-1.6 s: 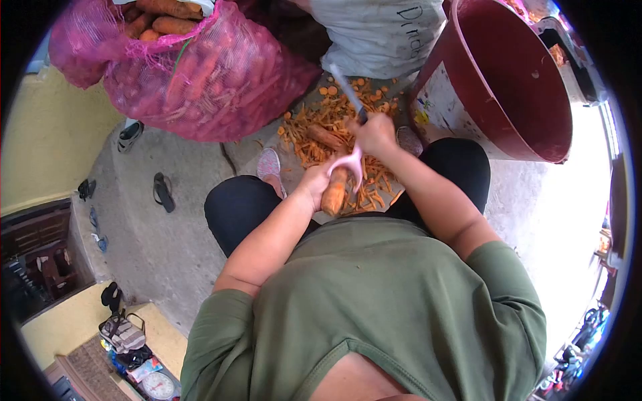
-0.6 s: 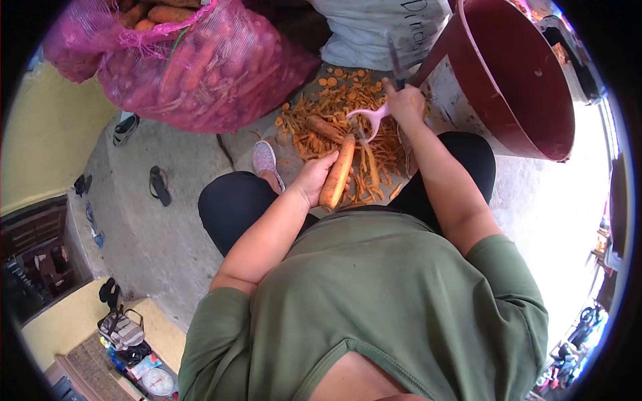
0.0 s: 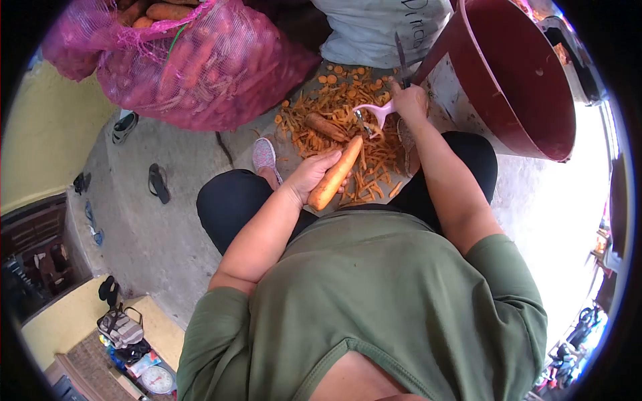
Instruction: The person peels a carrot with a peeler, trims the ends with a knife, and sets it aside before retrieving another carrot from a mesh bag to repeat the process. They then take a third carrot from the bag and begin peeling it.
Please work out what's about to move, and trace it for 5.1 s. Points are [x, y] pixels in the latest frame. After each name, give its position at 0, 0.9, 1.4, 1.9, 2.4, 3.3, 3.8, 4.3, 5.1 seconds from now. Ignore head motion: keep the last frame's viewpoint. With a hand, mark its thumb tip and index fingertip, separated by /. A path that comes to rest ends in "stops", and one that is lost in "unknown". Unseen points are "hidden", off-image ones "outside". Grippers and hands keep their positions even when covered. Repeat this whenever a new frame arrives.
pink Y-shaped peeler: [378, 112] [370, 115] [373, 114] [351, 144] [345, 161] [358, 139] [354, 128] [357, 123] [348, 141]
black-handled knife: [402, 64] [392, 65] [396, 63] [360, 76] [344, 89] [363, 63] [366, 57] [365, 59] [350, 71]
left hand: [335, 151]/[348, 158] [333, 142]/[346, 152] [331, 142]/[344, 156] [332, 139]/[345, 150] stops
right hand: [383, 79]/[398, 91] [377, 78]/[392, 91] [376, 81]/[389, 96] [349, 98]/[365, 114] [336, 112]/[356, 124] [355, 89]/[369, 104] [354, 82]/[368, 97] [362, 78]/[379, 89] [341, 95]/[359, 105]

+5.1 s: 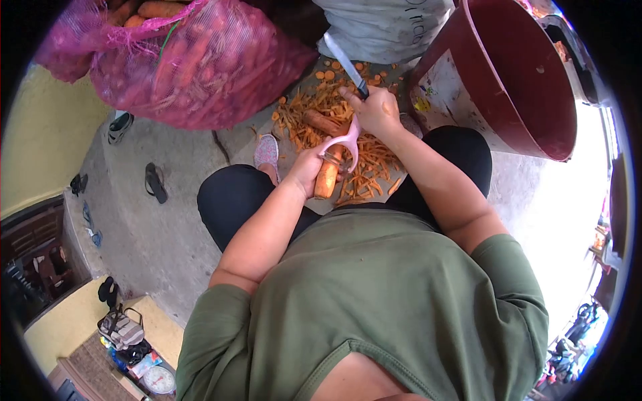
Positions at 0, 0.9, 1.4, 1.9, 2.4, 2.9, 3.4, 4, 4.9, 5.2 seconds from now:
slender carrot: [329, 169] [335, 165] [334, 166] [331, 157] [335, 165] [327, 162] [330, 162] [330, 164] [332, 166] [335, 167]
pink Y-shaped peeler: [348, 140] [367, 109] [372, 103] [344, 157] [361, 116] [366, 107] [366, 105] [347, 149] [350, 132] [373, 99]
black-handled knife: [349, 68] [385, 53] [391, 49] [332, 84] [371, 54] [385, 51] [386, 50] [343, 71] [358, 60] [395, 49]
left hand: [328, 136]/[340, 147] [331, 140]/[346, 152] [331, 139]/[345, 152] [325, 138]/[341, 145] [333, 141]/[345, 153] [325, 136]/[343, 142] [326, 141]/[343, 148] [327, 138]/[347, 146] [332, 141]/[344, 151] [334, 147]/[346, 160]
right hand: [340, 93]/[359, 103] [373, 72]/[391, 85] [380, 66]/[398, 80] [329, 110]/[348, 118] [364, 73]/[382, 84] [373, 66]/[389, 80] [372, 66]/[388, 81] [336, 99]/[355, 111] [347, 85]/[363, 96] [375, 66]/[393, 81]

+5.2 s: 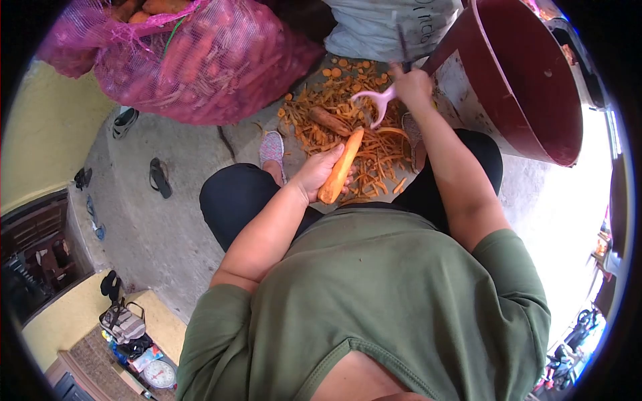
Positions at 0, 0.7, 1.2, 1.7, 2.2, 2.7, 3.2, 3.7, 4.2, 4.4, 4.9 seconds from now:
slender carrot: [341, 165] [335, 151] [337, 154] [337, 152] [335, 158] [341, 164] [341, 158] [322, 140] [331, 145] [333, 145] [313, 123]
pink Y-shaped peeler: [380, 98] [344, 159] [347, 154] [347, 155] [366, 115] [364, 125] [379, 101] [383, 167] [379, 163] [379, 164] [375, 168]
black-handled knife: [403, 48] [334, 86] [336, 81] [336, 82] [378, 49] [365, 60] [398, 48] [347, 125] [342, 127] [349, 131] [335, 130]
left hand: [340, 146]/[352, 159] [331, 130]/[347, 136] [332, 135]/[347, 141] [331, 132]/[347, 138] [330, 137]/[348, 145] [341, 140]/[351, 148] [355, 159]/[354, 142] [331, 147]/[319, 129] [335, 152]/[326, 131] [339, 151]/[331, 132] [304, 113]/[302, 104]
right hand: [382, 65]/[401, 80] [331, 111]/[350, 120] [334, 106]/[353, 116] [333, 108]/[351, 116] [362, 74]/[381, 87] [359, 82]/[378, 93] [385, 64]/[398, 81] [351, 137]/[375, 150] [354, 148]/[371, 157] [360, 152]/[369, 156] [349, 158]/[347, 165]

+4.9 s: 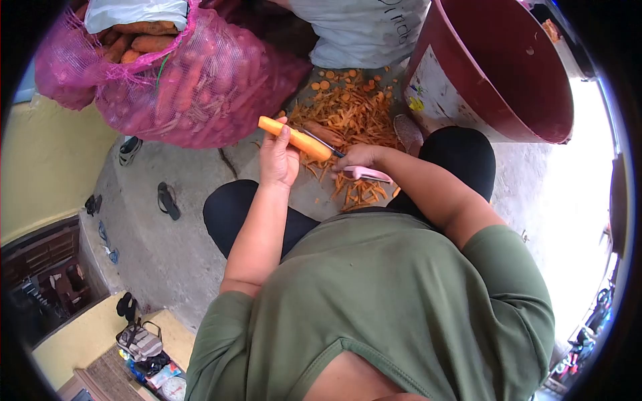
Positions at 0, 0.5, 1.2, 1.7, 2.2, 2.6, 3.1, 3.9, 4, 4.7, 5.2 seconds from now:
slender carrot: [295, 138] [311, 162] [309, 153] [313, 152] [473, 40] hidden hidden hidden hidden hidden hidden
thick carrot: [323, 133] [323, 133] [323, 133] [323, 133] [323, 133] [323, 133] [326, 135] [326, 165] [323, 168] [314, 161] [315, 163]
pink Y-shaped peeler: [363, 173] [363, 163] [374, 177] [377, 169] [388, 160] [407, 136] [402, 107] [344, 118] [366, 92] [334, 157] [332, 159]
black-handled knife: [321, 141] [319, 112] [316, 142] [343, 137] [356, 122] [362, 93] [369, 73] [333, 49] [373, 31] [319, 84] [314, 82]
left hand: [285, 130]/[283, 122] [319, 169]/[319, 157] [321, 158]/[317, 150] [304, 118]/[318, 128] [320, 61]/[328, 71] [316, 131]/[316, 132] [320, 138]/[318, 130] [315, 140]/[337, 148] [311, 151]/[334, 158] [303, 140]/[328, 144] [305, 141]/[328, 147]
right hand: [337, 166]/[337, 174] [330, 144]/[335, 148] [334, 158]/[344, 156] [361, 146]/[370, 148] [375, 135]/[381, 135] [388, 100]/[398, 103] [386, 79]/[395, 82] [341, 78]/[353, 83] [372, 56]/[385, 67] [323, 112]/[335, 116] [317, 111]/[332, 116]

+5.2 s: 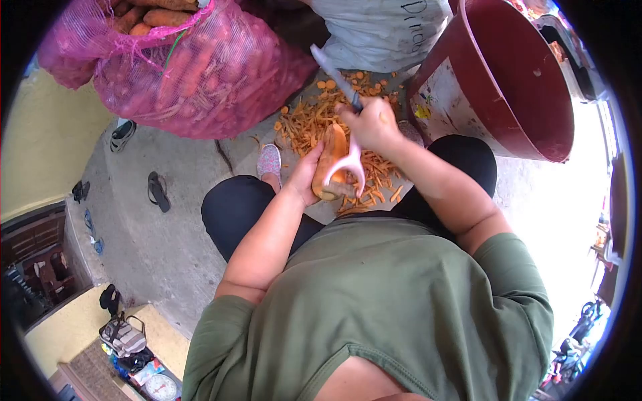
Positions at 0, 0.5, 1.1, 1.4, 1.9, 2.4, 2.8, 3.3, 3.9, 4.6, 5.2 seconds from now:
thick carrot: [330, 162] [333, 174] [334, 174] [335, 172] [334, 170] [335, 169] [336, 180] [335, 176] [340, 176] [333, 170] [331, 168]
pink Y-shaped peeler: [350, 160] [356, 136] [347, 160] [359, 128] [350, 159] [374, 114] [354, 144] [346, 165] [371, 115] [374, 113] [350, 159]
black-handled knife: [339, 79] [356, 60] [333, 85] [368, 68] [342, 81] [391, 60] [345, 75] [331, 92] [383, 60] [394, 62] [341, 85]
left hand: [321, 140]/[344, 147] [327, 145]/[347, 153] [327, 142]/[351, 154] [327, 146]/[349, 156] [329, 147]/[346, 158] [328, 150]/[348, 162] [332, 149]/[351, 160] [332, 146]/[349, 154] [335, 153]/[352, 162] [326, 149]/[347, 159] [325, 144]/[345, 153]
right hand: [341, 109]/[353, 117] [355, 90]/[363, 99] [335, 112]/[348, 115] [361, 85]/[376, 98] [340, 109]/[355, 117] [381, 81]/[398, 95] [343, 99]/[359, 108] [331, 116]/[347, 125] [369, 81]/[387, 92] [380, 76]/[394, 91] [337, 108]/[351, 115]

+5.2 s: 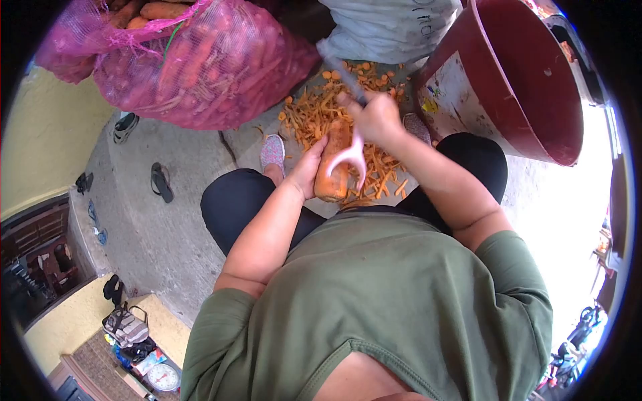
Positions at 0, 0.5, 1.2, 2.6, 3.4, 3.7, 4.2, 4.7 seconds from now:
thick carrot: [334, 161] [333, 161] [340, 176] [336, 172] [334, 164] [338, 170] [335, 166] [331, 156]
pink Y-shaped peeler: [353, 153] [352, 152] [363, 128] [348, 171] [372, 109] [364, 123] [362, 127] [350, 153]
black-handled knife: [345, 76] [346, 76] [362, 59] [326, 96] [390, 58] [367, 58] [363, 60] [333, 81]
left hand: [328, 137]/[349, 146] [325, 137]/[347, 148] [336, 144]/[353, 159] [329, 137]/[352, 148] [327, 137]/[348, 150] [333, 142]/[351, 154] [331, 141]/[348, 151] [321, 132]/[341, 137]
right hand: [341, 101]/[355, 108] [341, 102]/[358, 112] [357, 82]/[375, 97] [329, 121]/[350, 124] [378, 66]/[394, 83] [359, 79]/[378, 92] [355, 82]/[373, 93] [334, 105]/[355, 117]

